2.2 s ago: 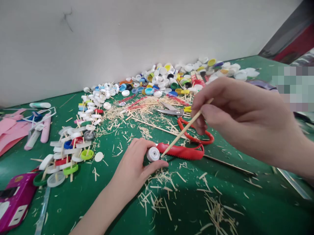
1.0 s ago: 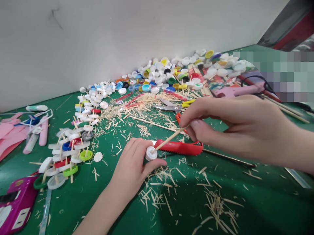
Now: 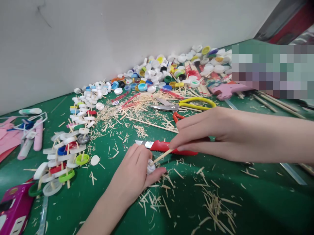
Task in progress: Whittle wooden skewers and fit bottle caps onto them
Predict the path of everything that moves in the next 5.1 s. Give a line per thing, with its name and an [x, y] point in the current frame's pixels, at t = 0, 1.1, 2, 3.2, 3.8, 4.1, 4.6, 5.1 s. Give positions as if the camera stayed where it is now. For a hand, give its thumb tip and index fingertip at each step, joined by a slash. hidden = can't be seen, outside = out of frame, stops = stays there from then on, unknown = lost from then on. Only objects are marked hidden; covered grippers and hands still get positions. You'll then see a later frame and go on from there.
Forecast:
white bottle cap: [151, 166] [170, 164] [187, 165] [186, 165] [181, 160] [182, 166] [166, 157] [114, 129]
wooden skewer: [164, 155] [187, 146] hidden [182, 158] [175, 154] [171, 153] [165, 150] [135, 125]
left hand: [162, 164]/[150, 163] [182, 151]/[173, 160] [203, 152]/[179, 158] [209, 157]/[173, 156] [205, 155]/[171, 150] [204, 159]/[171, 161] [178, 150]/[157, 156] [116, 128]/[122, 130]
right hand: [183, 148]/[174, 152] [192, 121]/[186, 149] [186, 152]/[166, 129] unknown

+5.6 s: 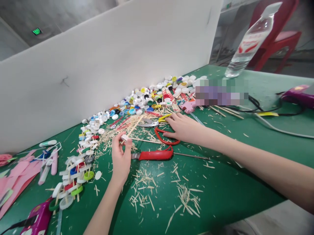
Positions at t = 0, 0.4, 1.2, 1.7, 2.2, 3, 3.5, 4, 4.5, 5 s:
white bottle cap: [125, 138] [127, 138] [124, 137] [125, 138] [127, 138] [135, 140] [136, 143] stops
wooden skewer: [132, 129] [127, 124] [125, 122] [125, 122] [129, 123] [138, 126] [141, 128] [142, 129] [141, 126] [140, 124]
scissors with red and yellow handles: [157, 123] [158, 122] [160, 107] [153, 130] [153, 132] [152, 135] stops
left hand: [129, 138]/[125, 133] [130, 138]/[126, 133] [126, 137]/[124, 132] [126, 138]/[126, 134] [127, 138]/[128, 133] [136, 141]/[138, 139] [138, 142]/[138, 137] [140, 143]/[140, 137] [140, 142]/[142, 145] [140, 143]/[141, 142]
right hand: [163, 132]/[166, 121] [165, 132]/[167, 121] [168, 113]/[158, 125] [155, 146]/[157, 129] [155, 145]/[158, 131] [154, 147]/[155, 133] [155, 154]/[156, 134] [155, 144]/[159, 136] [157, 143]/[160, 134] [153, 147]/[158, 131]

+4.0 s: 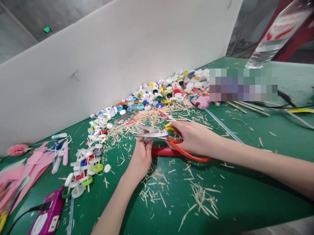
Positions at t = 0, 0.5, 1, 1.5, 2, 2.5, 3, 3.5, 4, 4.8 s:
wooden skewer: [153, 124] [152, 121] [151, 120] [152, 120] [153, 120] [154, 122] [154, 124] [150, 134] [151, 139] [153, 147]
scissors with red and yellow handles: [166, 134] [166, 133] [165, 132] [166, 130] [165, 133] [165, 132] [167, 134] [166, 136] [164, 146] [164, 147]
left hand: [151, 139]/[150, 133] [152, 138]/[152, 141] [151, 138]/[151, 138] [150, 138]/[151, 133] [150, 138]/[150, 134] [150, 139]/[150, 134] [152, 140]/[150, 133] [150, 145]/[146, 131] [155, 146]/[146, 143] [157, 147]/[145, 149]
right hand: [167, 141]/[171, 132] [169, 139]/[172, 130] [165, 143]/[170, 128] [166, 143]/[170, 128] [164, 144]/[170, 130] [164, 142]/[170, 130] [172, 139]/[175, 131] [172, 141]/[174, 130] [170, 145]/[174, 140] [171, 148]/[175, 144]

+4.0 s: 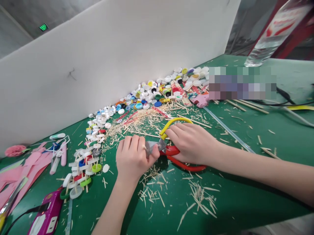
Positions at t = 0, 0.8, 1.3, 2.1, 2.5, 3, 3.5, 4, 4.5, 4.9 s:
white bottle cap: hidden hidden [148, 151] [144, 137] [144, 143] [146, 146] [146, 149] [147, 150] [147, 143] [148, 150]
wooden skewer: [150, 138] [152, 146] [150, 141] [154, 121] [150, 126] [152, 127] [154, 129] [151, 130] [152, 123] [155, 129]
scissors with red and yellow handles: [163, 145] [163, 147] [163, 150] [165, 132] [163, 136] [165, 139] [164, 140] [166, 142] [165, 136] [165, 140]
left hand: [154, 145]/[145, 143] [155, 146]/[143, 148] [149, 146]/[144, 152] [147, 137]/[144, 133] [144, 140]/[147, 143] [148, 146]/[156, 141] [155, 145]/[157, 142] [154, 150]/[158, 145] [155, 139]/[155, 135] [156, 147]/[157, 143]
right hand: [168, 144]/[172, 139] [169, 147]/[173, 143] [170, 149]/[174, 144] [166, 138]/[175, 132] [161, 147]/[170, 136] [164, 148]/[173, 141] [163, 151]/[171, 140] [168, 149]/[174, 142] [166, 143]/[174, 138] [163, 152]/[171, 140]

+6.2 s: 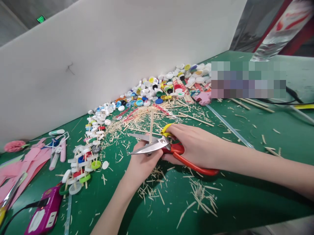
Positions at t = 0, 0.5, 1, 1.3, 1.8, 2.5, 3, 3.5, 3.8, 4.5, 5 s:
white bottle cap: [149, 153] [150, 151] [150, 148] hidden hidden hidden [150, 147] [150, 152] [153, 154] [149, 148] [134, 136]
wooden skewer: [151, 127] [153, 131] [150, 124] [155, 129] [154, 128] [147, 133] [149, 125] [154, 126] [157, 130] [155, 124] [138, 127]
scissors with red and yellow handles: [165, 142] [168, 144] [167, 137] [167, 142] [168, 142] [166, 143] [169, 138] [167, 140] [170, 143] [166, 136] [168, 116]
left hand: [162, 146]/[158, 146] [166, 150]/[159, 155] [160, 142]/[158, 140] [164, 152]/[159, 157] [163, 151]/[159, 157] [163, 150]/[159, 157] [165, 144]/[160, 144] [163, 147]/[159, 146] [162, 153]/[161, 151] [159, 141]/[156, 140] [142, 131]/[137, 136]
right hand: [163, 155]/[171, 140] [174, 148]/[175, 140] [166, 146]/[172, 133] [169, 149]/[168, 136] [172, 147]/[172, 137] [167, 152]/[168, 137] [173, 142]/[177, 139] [168, 149]/[172, 138] [177, 142]/[176, 141] [167, 143]/[171, 133] [174, 125]/[177, 111]

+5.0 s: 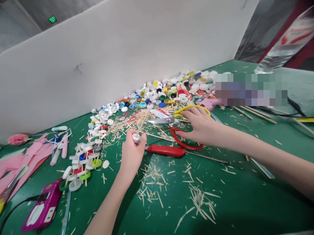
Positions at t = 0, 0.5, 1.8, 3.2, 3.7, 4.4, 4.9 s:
white bottle cap: [136, 138] [149, 140] [155, 144] [152, 142] [150, 141] [155, 144] [156, 142]
wooden skewer: [141, 129] [160, 138] [161, 141] [157, 141] hidden hidden hidden
pink glue gun: [210, 103] [210, 103] [210, 103] [210, 103] [210, 103] [208, 103] [216, 100]
left hand: [144, 133]/[139, 137] [153, 140]/[151, 136] [160, 143]/[156, 141] [156, 145]/[154, 137] [156, 145]/[151, 137] [160, 147]/[156, 138] [159, 146]/[157, 137]
right hand: [177, 129]/[180, 115] [168, 141]/[165, 126] [169, 143]/[175, 147] [172, 139]/[175, 138] [175, 134]/[175, 131] [203, 107]/[208, 109] [194, 113]/[199, 116]

